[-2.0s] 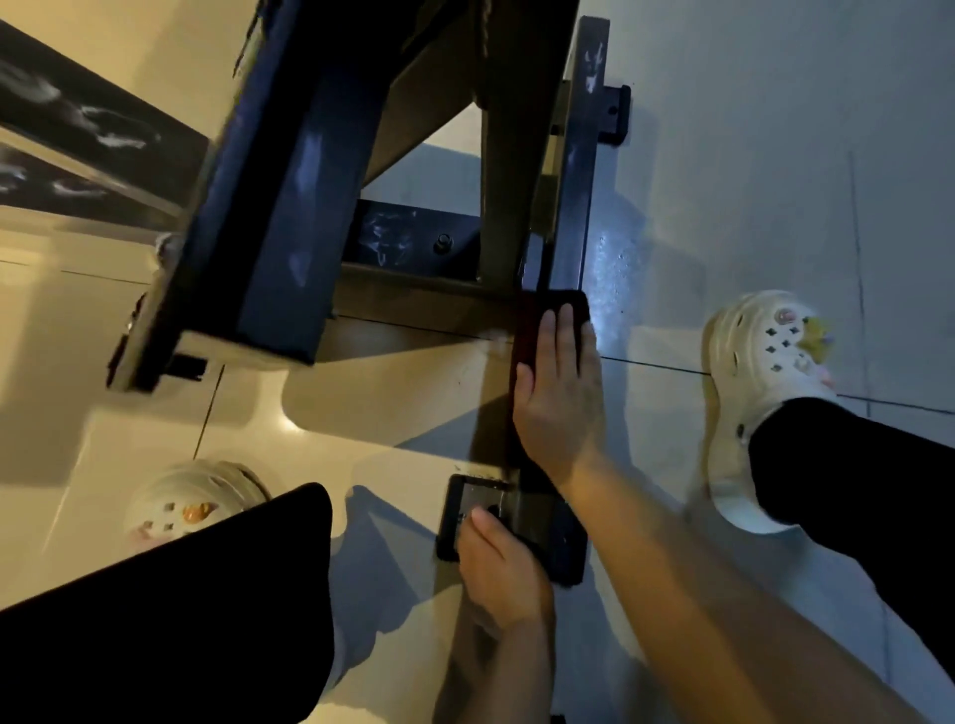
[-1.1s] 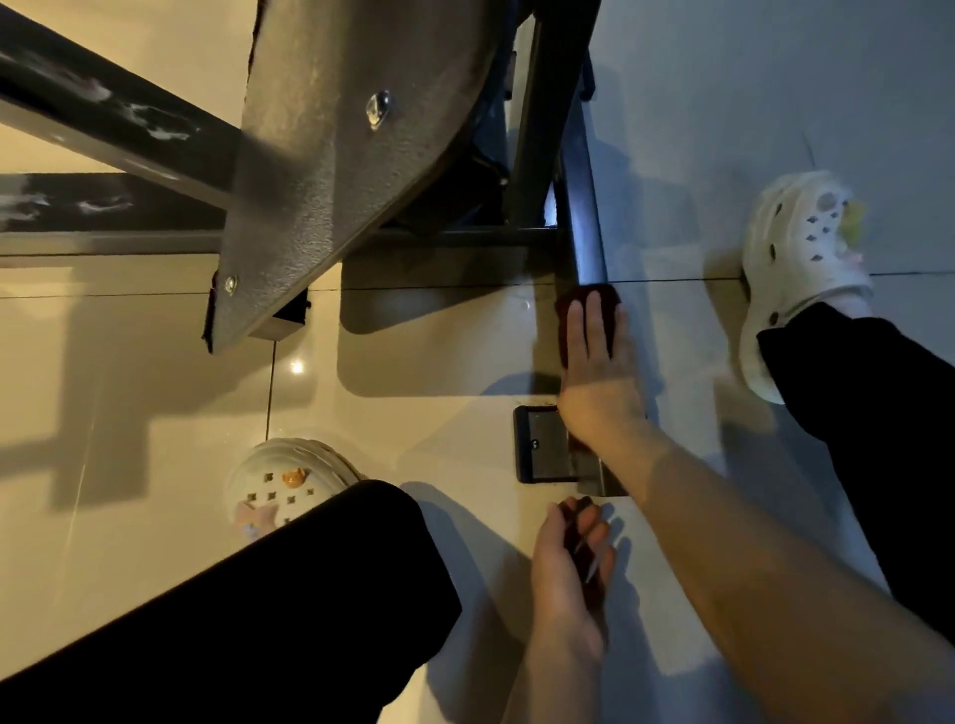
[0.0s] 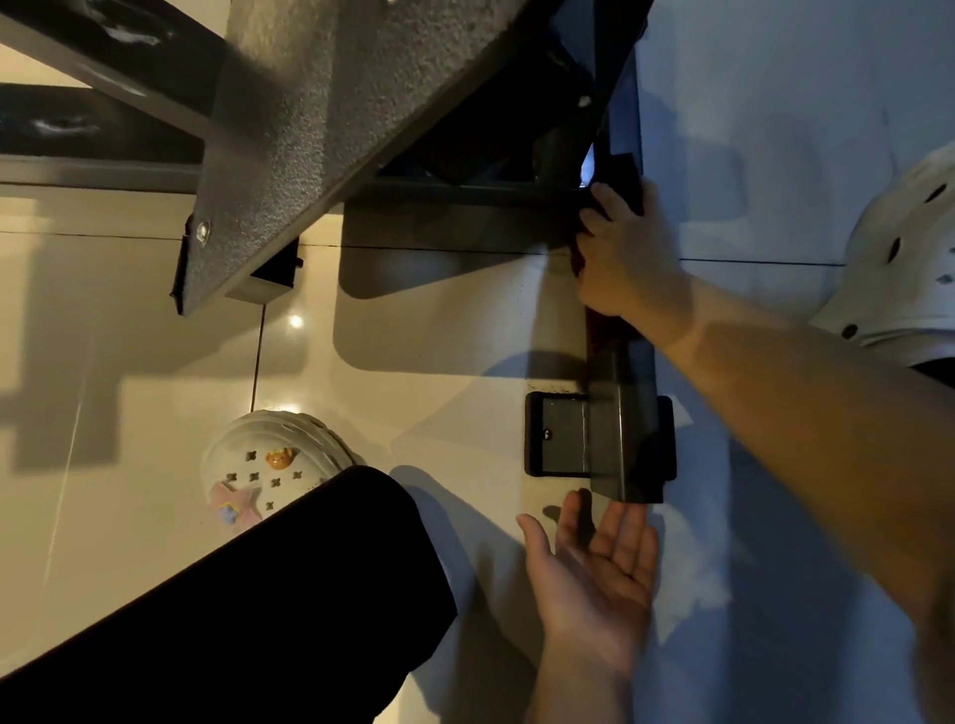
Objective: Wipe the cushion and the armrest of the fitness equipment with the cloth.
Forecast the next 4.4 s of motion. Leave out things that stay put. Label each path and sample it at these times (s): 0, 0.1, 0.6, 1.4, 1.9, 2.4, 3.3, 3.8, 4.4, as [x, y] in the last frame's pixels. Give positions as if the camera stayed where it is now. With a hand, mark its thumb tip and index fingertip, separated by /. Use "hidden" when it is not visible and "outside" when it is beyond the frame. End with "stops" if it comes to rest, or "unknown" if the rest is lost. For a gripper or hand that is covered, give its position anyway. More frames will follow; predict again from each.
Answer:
dark red cloth: [609, 216] [610, 219] [619, 415] [629, 432] [615, 332] [623, 323] [618, 204] [649, 443] [624, 293]
left hand: [532, 501]/[595, 493] [532, 499]/[594, 491] [522, 518]/[579, 508] [544, 515]/[585, 517] [577, 451]/[587, 447] [563, 378]/[559, 379] [599, 397]/[588, 422] [674, 521]/[675, 505] [674, 489]/[631, 501]
right hand: [579, 267]/[577, 236] [575, 271]/[571, 237] [603, 464]/[593, 415] [593, 487]/[596, 406] [589, 347]/[617, 267] [585, 363]/[632, 279] [597, 203]/[648, 157] [635, 443]/[650, 380] [623, 287]/[639, 249]

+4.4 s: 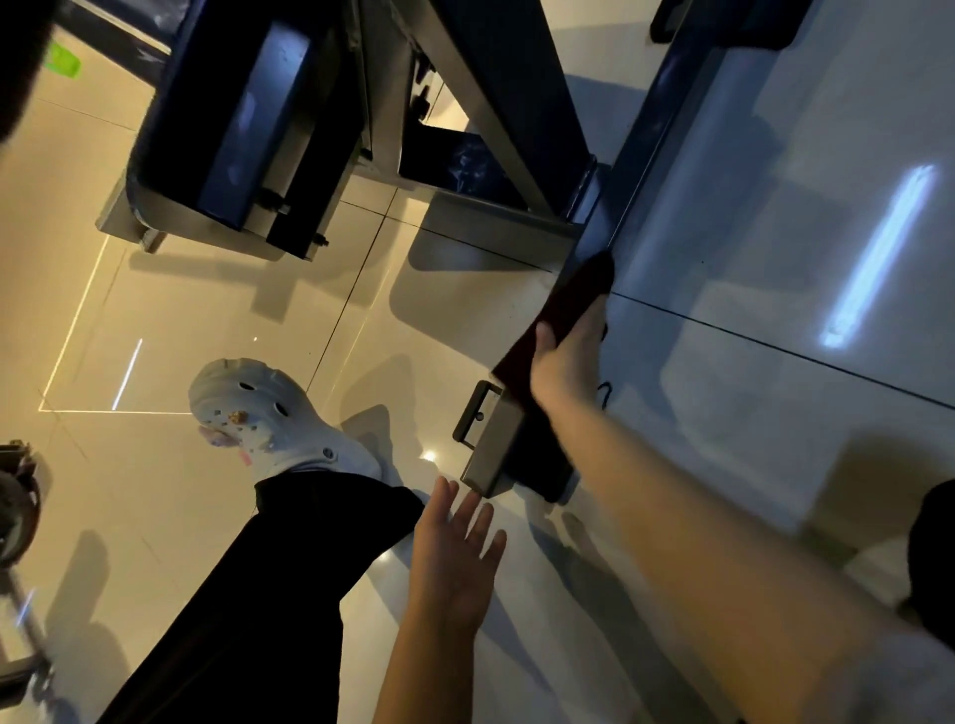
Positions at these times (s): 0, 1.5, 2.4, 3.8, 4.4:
dark red cloth: [552, 328] [505, 335] [311, 371] [307, 149] [301, 127]
left hand: [451, 478]/[460, 481] [476, 316]/[451, 285] [186, 293]/[154, 278] [330, 165]/[332, 85] [352, 115]/outside
right hand: [539, 322]/[600, 293] [487, 338]/[471, 274] [161, 151]/[100, 161] outside outside

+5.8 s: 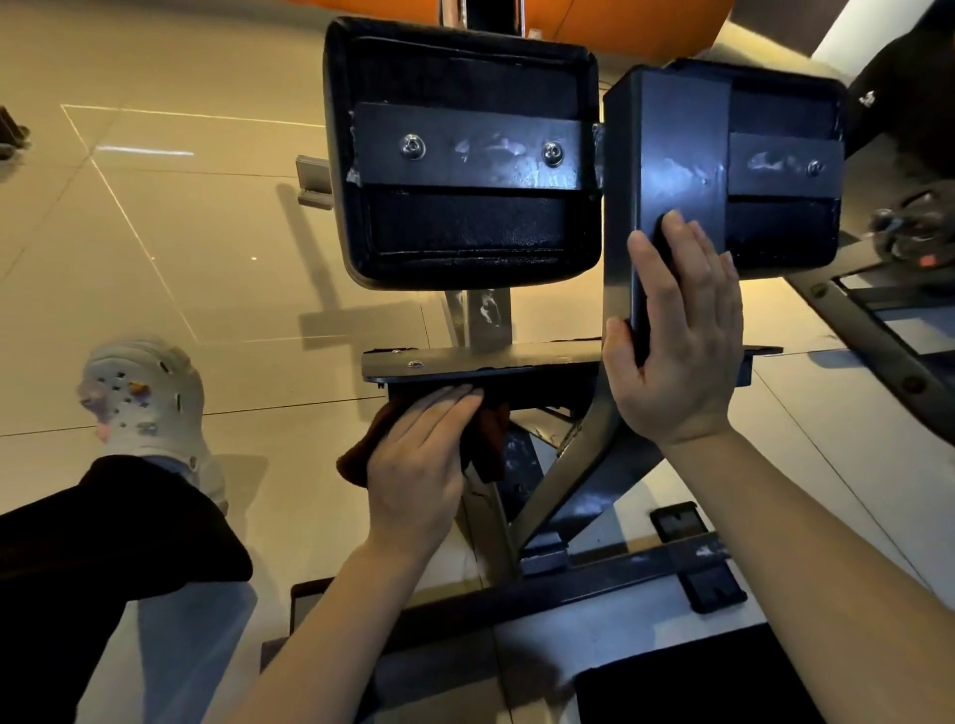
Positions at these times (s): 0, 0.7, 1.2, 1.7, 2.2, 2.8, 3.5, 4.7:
dark red cloth: [425, 437] [396, 427] [575, 457] [583, 468] [595, 444] [551, 414] [566, 478] [535, 471]
left hand: [451, 426]/[470, 390] [431, 424]/[461, 395] [545, 462]/[551, 419] [572, 485]/[558, 441] [584, 452]/[561, 410] [551, 416]/[536, 400] [567, 451]/[559, 417] [557, 449]/[558, 421]
right hand: [615, 311]/[644, 234] [615, 309]/[646, 233] [617, 309]/[644, 232] [614, 313]/[642, 231] [616, 309]/[641, 229] [612, 315]/[642, 231] [595, 367]/[590, 296] [588, 557]/[587, 550]

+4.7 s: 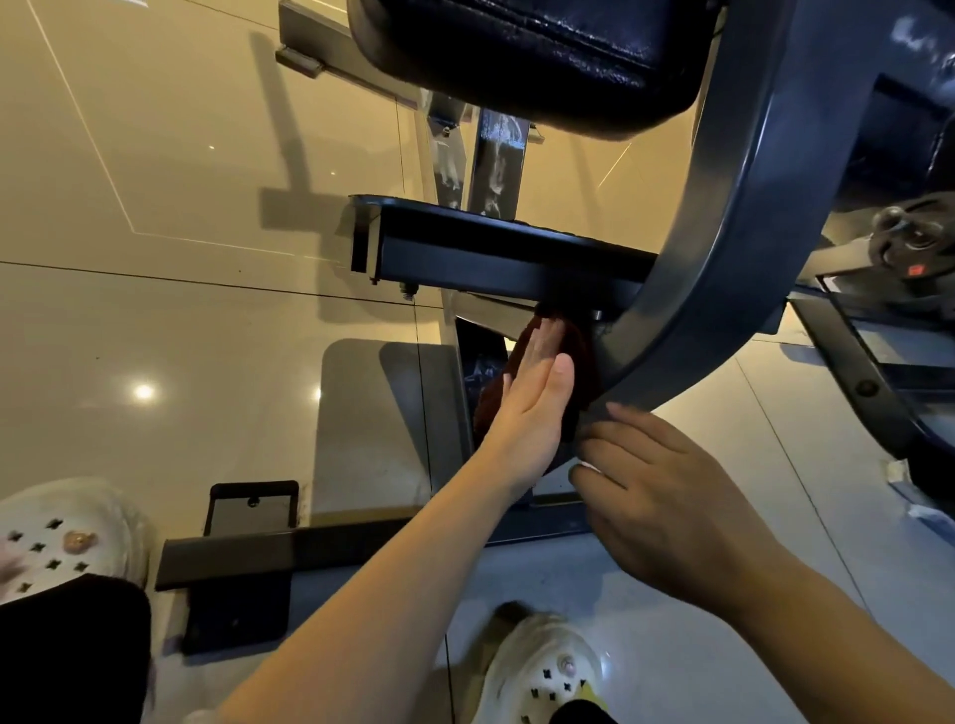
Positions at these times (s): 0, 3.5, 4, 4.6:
dark red cloth: [537, 381] [481, 390] [475, 387] [470, 380]
left hand: [576, 352]/[570, 331] [481, 390]/[469, 363] [478, 405]/[468, 373] [480, 390]/[459, 370]
right hand: [586, 483]/[582, 477] [495, 453]/[490, 453] [496, 466]/[504, 455] [495, 453]/[503, 455]

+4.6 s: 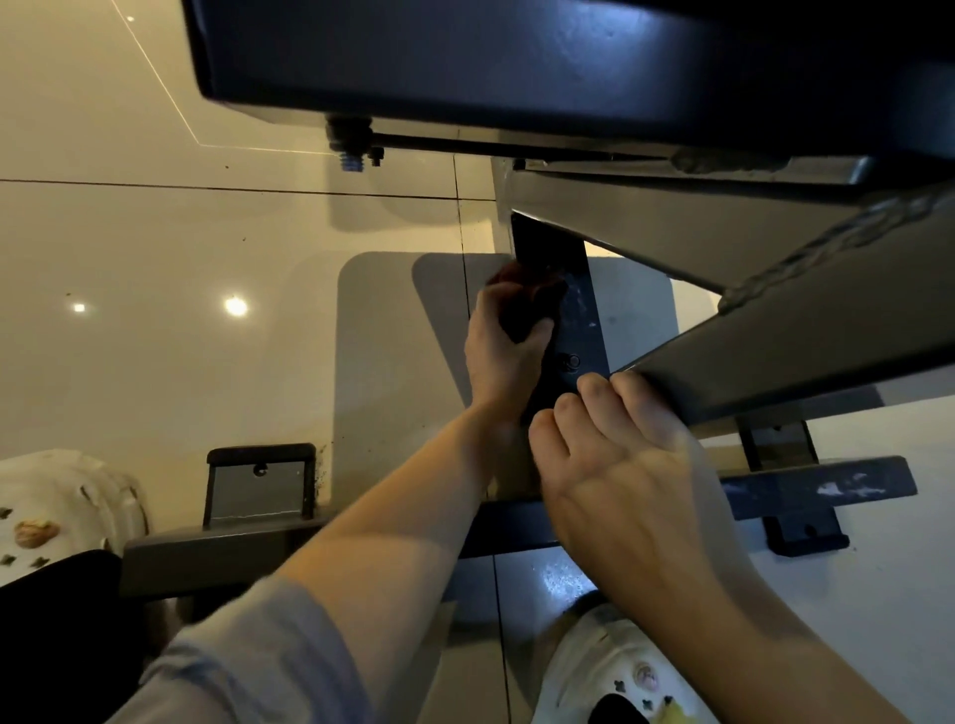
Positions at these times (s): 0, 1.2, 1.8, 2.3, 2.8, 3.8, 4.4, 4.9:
dark red cloth: [531, 306] [542, 291] [532, 361] [521, 266] [534, 336] [546, 392] [887, 435] hidden
left hand: [546, 321]/[516, 291] [557, 262]/[513, 233] [543, 355]/[517, 337] [534, 264]/[495, 239] [547, 349]/[509, 300] [569, 384]/[562, 353] outside/[905, 203] unknown
right hand: [564, 445]/[578, 436] [616, 464]/[610, 401] [599, 473]/[607, 402] [610, 467]/[613, 404] [603, 463]/[605, 400] [667, 508]/[649, 488] unknown

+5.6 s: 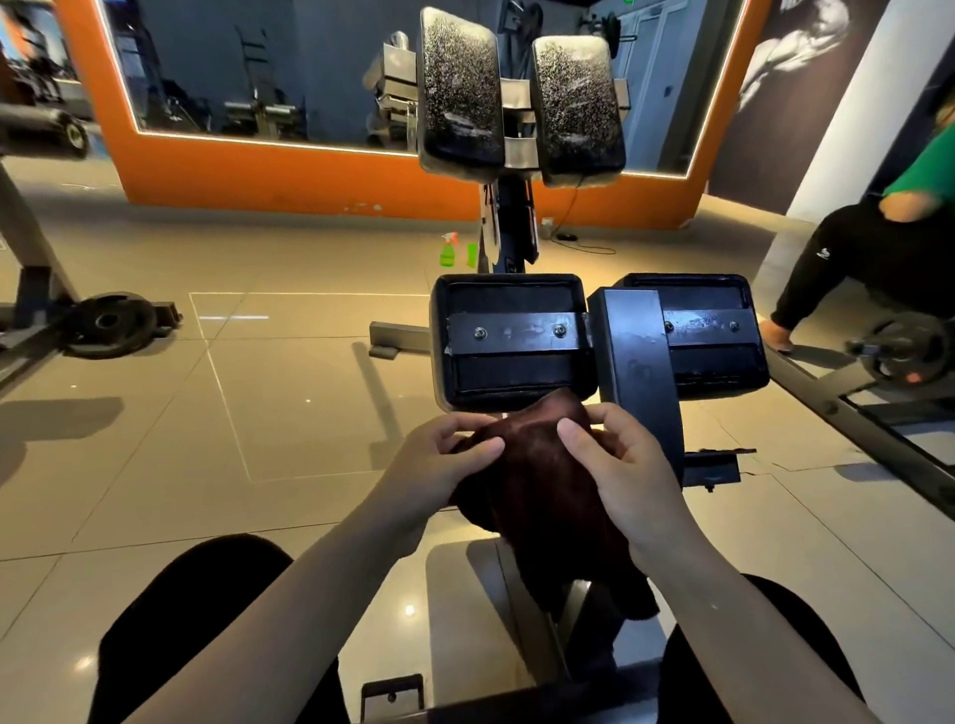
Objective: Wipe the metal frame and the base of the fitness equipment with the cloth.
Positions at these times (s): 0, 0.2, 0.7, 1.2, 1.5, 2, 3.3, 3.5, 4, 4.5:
dark red cloth: [549, 493] [568, 470] [530, 328] [483, 340] [537, 341] [535, 359] [527, 357] [503, 328] [540, 330] [469, 324]
left hand: [510, 441]/[507, 422] [496, 397]/[509, 380] [439, 370]/[431, 345] [443, 365]/[448, 343] [447, 380]/[442, 344] [439, 367]/[445, 344] [432, 365]/[448, 349] [433, 365]/[447, 351] [435, 367]/[441, 351] [431, 350]/[429, 332]
right hand: [562, 417]/[558, 414] [587, 387]/[584, 383] [490, 323]/[496, 301] [448, 355]/[461, 320] [520, 337]/[540, 300] [520, 363]/[538, 324] [536, 344]/[534, 320] [497, 318]/[490, 295] [541, 313]/[535, 290] [465, 314]/[462, 294]

